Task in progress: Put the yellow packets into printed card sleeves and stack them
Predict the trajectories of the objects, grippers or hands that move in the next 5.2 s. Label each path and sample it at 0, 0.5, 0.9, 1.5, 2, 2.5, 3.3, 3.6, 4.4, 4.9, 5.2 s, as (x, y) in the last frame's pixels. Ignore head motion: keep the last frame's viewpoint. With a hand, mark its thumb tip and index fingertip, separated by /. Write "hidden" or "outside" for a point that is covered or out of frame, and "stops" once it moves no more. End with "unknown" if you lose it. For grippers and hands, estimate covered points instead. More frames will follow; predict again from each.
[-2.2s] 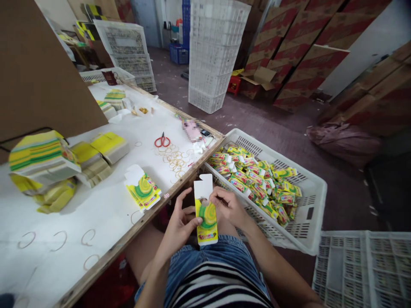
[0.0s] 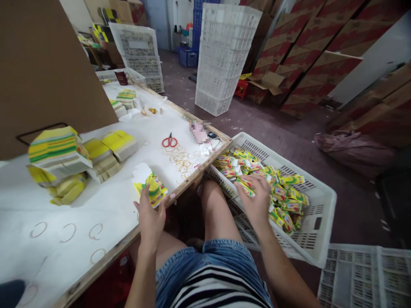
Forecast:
yellow and green printed card sleeve: (151, 187) (161, 189) (191, 206) (202, 206) (204, 199) (208, 200) (218, 215) (217, 213) hidden hidden hidden
left hand: (166, 195)/(152, 184) (159, 198)/(147, 187) (187, 209)/(189, 192) (201, 206)/(200, 196) (206, 204)/(203, 195) (204, 206)/(194, 187) (213, 213)/(211, 198) (215, 214)/(213, 196) (180, 199)/(174, 185) (162, 201)/(156, 188) (152, 199)/(138, 189)
right hand: (239, 181)/(241, 177) (169, 181)/(169, 176) (192, 198)/(192, 195) (205, 200)/(206, 203) (208, 198)/(211, 200) (214, 198)/(214, 183) (228, 201)/(217, 201) (220, 206)/(217, 197) (268, 184)/(268, 183) (160, 191)/(158, 185) (169, 185)/(167, 183)

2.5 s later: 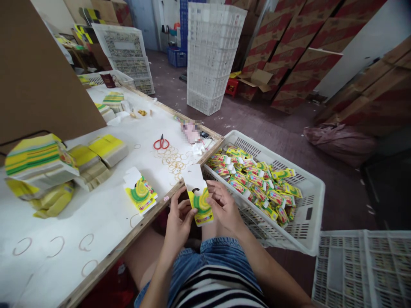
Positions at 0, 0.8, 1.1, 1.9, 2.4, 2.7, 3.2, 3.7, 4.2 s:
yellow and green printed card sleeve: (200, 201) (210, 216) (210, 214) hidden hidden hidden hidden hidden hidden
yellow and green printed card sleeve: (141, 192) (141, 192) (141, 192) (141, 192) (137, 191) (144, 187) (184, 204) (194, 199) (203, 205)
left hand: (197, 208)/(186, 190) (206, 214)/(203, 199) (208, 215)/(206, 197) (172, 203)/(165, 190) (155, 207)/(148, 193) (143, 205)/(128, 196) (179, 210)/(186, 195) (190, 202)/(181, 191) (198, 212)/(189, 189)
right hand: (207, 199)/(206, 184) (219, 201)/(209, 202) (213, 207)/(210, 198) (258, 181)/(258, 179) (153, 196)/(150, 191) (161, 189)/(159, 187) (189, 204)/(189, 201) (198, 201)/(199, 203) (205, 206)/(204, 185)

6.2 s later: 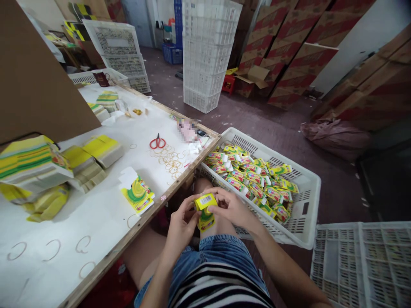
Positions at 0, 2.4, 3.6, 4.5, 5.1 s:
yellow and green printed card sleeve: (137, 192) (210, 188) (227, 198) (234, 206) (236, 212)
right hand: (208, 206)/(204, 195) (210, 194)/(207, 188) (229, 198)/(228, 201) (236, 198)/(231, 194) (231, 198)/(227, 196)

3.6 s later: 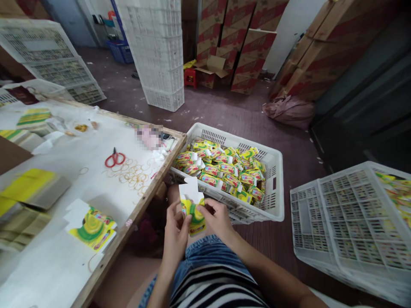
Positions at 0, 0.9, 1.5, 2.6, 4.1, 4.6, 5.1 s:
yellow and green printed card sleeve: (193, 210) (199, 219) (201, 225) hidden hidden hidden hidden
yellow and green printed card sleeve: (92, 228) (92, 228) (92, 228) (84, 229) (154, 223) (170, 244) (171, 239)
left hand: (192, 215)/(184, 201) (197, 222)/(191, 204) (200, 223)/(194, 205) (96, 240)/(87, 234) (152, 230)/(137, 215) (170, 247)/(166, 226) (172, 236)/(168, 218)
right hand: (198, 207)/(199, 209) (203, 206)/(198, 202) (198, 207)/(195, 206) (101, 235)/(105, 227) (162, 228)/(162, 209) (170, 224)/(170, 233) (175, 217)/(168, 214)

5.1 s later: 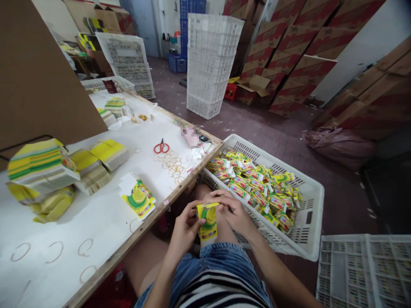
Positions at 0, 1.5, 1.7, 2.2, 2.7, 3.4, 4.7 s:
yellow and green printed card sleeve: (138, 196) (138, 196) (138, 196) (135, 195) (164, 215) (189, 212) (202, 223)
left hand: (208, 220)/(204, 205) (160, 204)/(150, 192) (147, 208)/(146, 200) (147, 210)/(142, 196) (156, 214)/(167, 202) (186, 209)/(183, 201) (200, 219)/(197, 201)
right hand: (217, 203)/(208, 200) (253, 187)/(252, 183) (216, 198)/(214, 195) (147, 201)/(147, 197) (175, 211)/(178, 205) (194, 212)/(195, 214) (204, 213)/(203, 201)

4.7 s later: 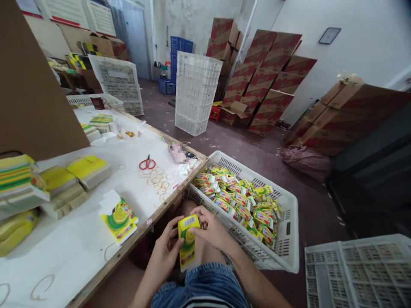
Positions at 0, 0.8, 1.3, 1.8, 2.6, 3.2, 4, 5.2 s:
yellow and green printed card sleeve: (119, 217) (119, 217) (119, 217) (123, 216) (101, 229) (102, 227) (100, 234) (152, 253)
left hand: (187, 236)/(184, 218) (186, 232)/(187, 223) (138, 231)/(132, 220) (117, 236)/(111, 227) (101, 237)/(105, 236) (104, 236)/(108, 234) (105, 241)/(110, 239) (145, 260)/(160, 244)
right hand: (191, 231)/(190, 217) (200, 220)/(195, 218) (154, 216)/(154, 212) (142, 217)/(141, 218) (154, 289)/(144, 290) outside (163, 270)/(155, 267) (165, 249)/(169, 243)

